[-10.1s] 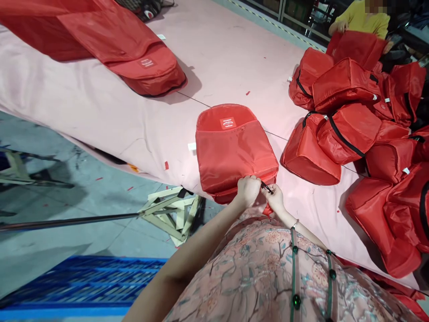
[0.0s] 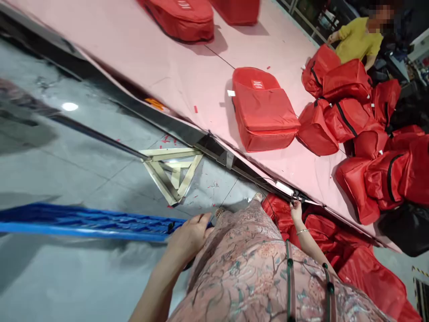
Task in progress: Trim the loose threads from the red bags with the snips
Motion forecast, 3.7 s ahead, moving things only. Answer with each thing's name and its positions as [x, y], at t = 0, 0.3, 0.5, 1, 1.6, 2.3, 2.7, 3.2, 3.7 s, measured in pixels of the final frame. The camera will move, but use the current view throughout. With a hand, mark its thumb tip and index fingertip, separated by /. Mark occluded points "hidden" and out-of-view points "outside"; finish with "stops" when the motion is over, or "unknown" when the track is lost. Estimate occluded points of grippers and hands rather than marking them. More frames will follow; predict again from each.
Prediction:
black thread snips: [293, 199] [294, 204] [303, 187] [307, 164] [299, 148] [285, 133] [284, 131] [285, 131] [304, 131]
left hand: [210, 227]/[209, 215] [237, 211]/[237, 201] [252, 204]/[251, 195] [275, 178]/[273, 174] [285, 132]/[281, 133] [276, 129]/[275, 132] stops
right hand: [291, 203]/[293, 203] [291, 204]/[293, 204] [302, 188]/[303, 188] [307, 164]/[307, 166] [298, 148]/[297, 148] [290, 134]/[287, 132] [288, 132]/[285, 130] [288, 131]/[285, 131] [303, 132]/[302, 131]

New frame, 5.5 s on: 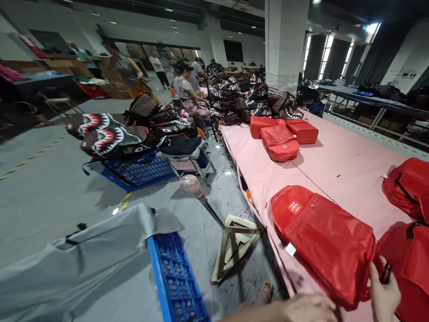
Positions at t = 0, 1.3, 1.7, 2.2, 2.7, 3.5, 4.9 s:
red backpack with white logo: [325, 240] [322, 230] [330, 224] [344, 224] [345, 222] [347, 225] [329, 226]
black thread snips: [387, 272] [344, 267] [374, 245] [375, 309] outside [359, 308] [360, 316]
left hand: [322, 307]/[330, 297] [271, 231]/[269, 229] [308, 279]/[307, 276] [329, 273]/[330, 275] [350, 289]/[349, 286] [348, 281]/[344, 286] [305, 260]/[302, 261]
right hand: [371, 265]/[379, 261] [337, 263]/[345, 263] [366, 247]/[370, 244] [364, 297]/[357, 303] [366, 317]/[364, 318] [358, 311]/[358, 314] [358, 318]/[357, 315]

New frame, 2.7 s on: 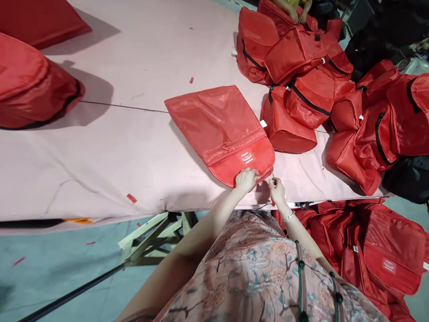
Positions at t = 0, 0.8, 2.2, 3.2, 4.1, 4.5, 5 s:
red backpack with white logo: [225, 136] [227, 137] [213, 153] [214, 154] [217, 153] [224, 145] [213, 148]
black thread snips: [273, 180] [266, 180] [268, 184] [259, 178] [271, 183] [280, 172] [247, 185]
left hand: [257, 177]/[256, 175] [253, 176]/[253, 179] [217, 200]/[217, 201] [247, 179]/[249, 180] [246, 197]/[245, 194] [245, 179]/[244, 179] [231, 195]/[230, 193]
right hand: [271, 180]/[271, 180] [266, 183]/[268, 183] [268, 187]/[267, 184] [260, 182]/[262, 179] [272, 186]/[270, 184] [275, 175]/[273, 171] [244, 187]/[237, 183]

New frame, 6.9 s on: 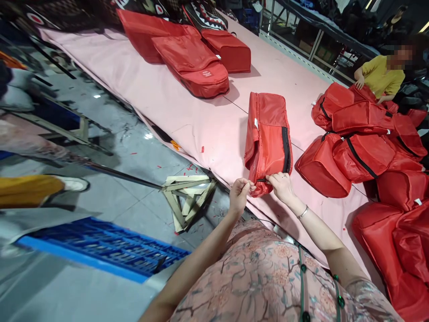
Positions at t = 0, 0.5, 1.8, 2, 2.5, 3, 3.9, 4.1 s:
red backpack with white logo: [269, 141] [268, 142] [253, 155] [252, 155] [250, 144] [252, 138] stops
black thread snips: [264, 180] [271, 173] [260, 182] [253, 183] [320, 150] [314, 164] [302, 193] [303, 185]
left hand: [250, 184]/[248, 185] [252, 187]/[253, 182] [213, 171]/[213, 171] [206, 162]/[206, 164] [228, 171]/[231, 156] [259, 147]/[263, 143] [278, 172]/[268, 179] [260, 183]/[267, 177]
right hand: [269, 181]/[265, 179] [274, 177]/[271, 173] [256, 181]/[261, 184] [247, 182]/[249, 184] [322, 146]/[320, 148] unknown

